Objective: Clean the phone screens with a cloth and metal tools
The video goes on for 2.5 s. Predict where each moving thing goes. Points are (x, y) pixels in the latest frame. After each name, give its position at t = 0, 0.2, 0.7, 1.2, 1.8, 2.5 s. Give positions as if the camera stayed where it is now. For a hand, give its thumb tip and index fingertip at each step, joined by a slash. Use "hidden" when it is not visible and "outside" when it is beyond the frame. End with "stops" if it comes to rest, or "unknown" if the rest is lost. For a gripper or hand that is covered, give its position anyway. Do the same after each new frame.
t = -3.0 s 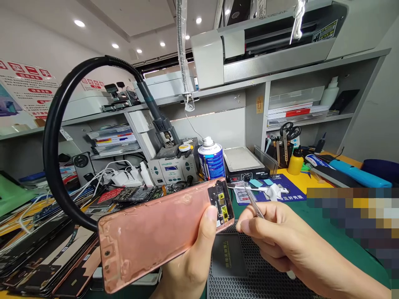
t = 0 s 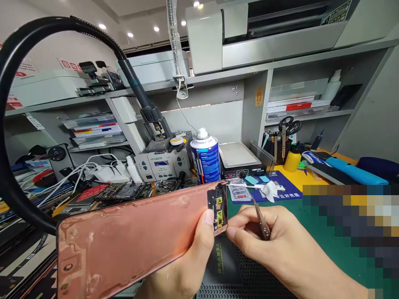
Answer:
left hand: (199, 222)/(207, 209) (201, 229)/(212, 212) (201, 226)/(209, 214) (199, 227)/(204, 215) (198, 232)/(204, 216) (199, 226)/(210, 214)
right hand: (226, 231)/(234, 242) (228, 240)/(237, 245) (230, 242)/(240, 245) (233, 246)/(247, 251) (231, 241)/(246, 250) (228, 232)/(245, 246)

